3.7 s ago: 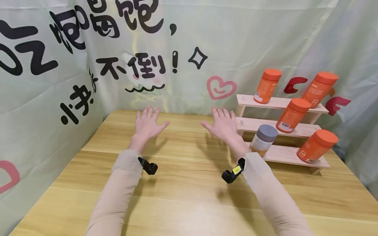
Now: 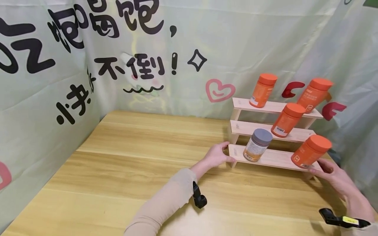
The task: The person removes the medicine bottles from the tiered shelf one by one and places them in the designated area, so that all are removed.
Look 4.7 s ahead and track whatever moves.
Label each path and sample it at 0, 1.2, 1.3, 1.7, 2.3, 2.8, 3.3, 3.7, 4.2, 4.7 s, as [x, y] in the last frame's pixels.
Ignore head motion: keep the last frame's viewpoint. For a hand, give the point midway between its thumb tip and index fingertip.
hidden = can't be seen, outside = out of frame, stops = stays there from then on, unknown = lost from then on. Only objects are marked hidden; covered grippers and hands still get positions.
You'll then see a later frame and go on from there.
three-tier wooden shelf: [273, 134] [241, 132] [237, 132] [222, 130] [206, 128] [194, 127] [190, 126] stops
orange medicine bottle: [314, 95] [276, 93] [272, 93] [257, 92] [237, 90] [226, 88] [221, 88] stops
orange medicine bottle: [263, 90] [227, 89] [224, 89] [209, 87] [191, 86] [179, 85] [175, 84] stops
orange medicine bottle: [288, 121] [251, 118] [247, 118] [232, 117] [212, 115] [201, 113] [196, 112] stops
left hand: [237, 151] [203, 150] [199, 151] [185, 150] [167, 148] [156, 147] [153, 145] stops

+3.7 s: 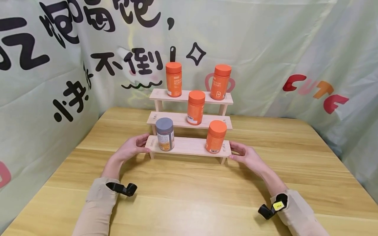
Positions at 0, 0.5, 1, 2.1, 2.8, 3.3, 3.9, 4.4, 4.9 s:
orange medicine bottle: [220, 82] [220, 82] [220, 82] [220, 82] [220, 83] [222, 84] [245, 84] [265, 101] [266, 123]
right hand: [232, 149] [232, 150] [239, 143] [242, 86] [224, 79] [228, 80] [249, 81] [269, 98] [271, 121]

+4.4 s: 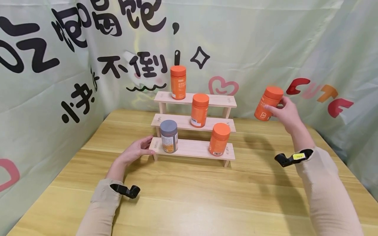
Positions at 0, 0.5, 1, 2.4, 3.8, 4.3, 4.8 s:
orange medicine bottle: [269, 104] [270, 126] [262, 133] stops
right hand: [273, 101] [275, 124] [268, 131] [277, 125] [236, 77] [213, 71] [193, 66]

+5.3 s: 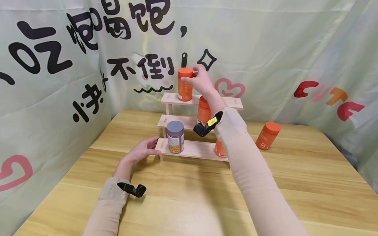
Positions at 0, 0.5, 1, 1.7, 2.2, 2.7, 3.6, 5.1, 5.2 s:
orange medicine bottle: [185, 85] [185, 85] [185, 85] [190, 81] [202, 76] [223, 79] [261, 89] [305, 122] [306, 124]
right hand: [191, 72] [189, 76] [188, 78] [193, 73] [205, 68] [228, 72] [267, 82] [313, 117] [314, 119]

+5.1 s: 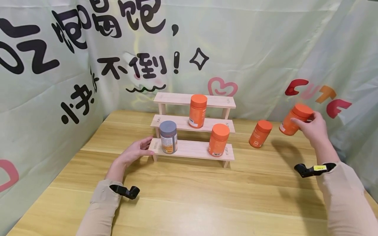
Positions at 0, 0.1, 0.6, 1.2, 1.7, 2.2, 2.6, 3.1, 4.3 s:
orange medicine bottle: [296, 120] [297, 122] [296, 133] [293, 138] stops
right hand: [304, 115] [305, 117] [306, 129] [301, 133] [298, 136] [295, 135] [305, 131] [308, 122] [244, 98]

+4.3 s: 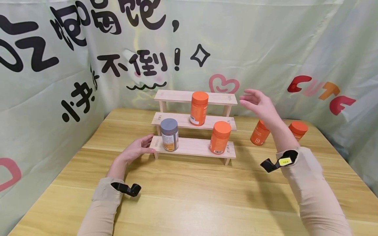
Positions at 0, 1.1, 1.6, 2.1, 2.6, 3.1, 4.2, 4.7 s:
orange medicine bottle: [199, 108] [199, 108] [198, 109] [199, 109] [205, 108] [220, 108] [264, 115] [279, 124]
right hand: [246, 95] [206, 99] [202, 99] [202, 100] [209, 98] [225, 99] [272, 105] [288, 115]

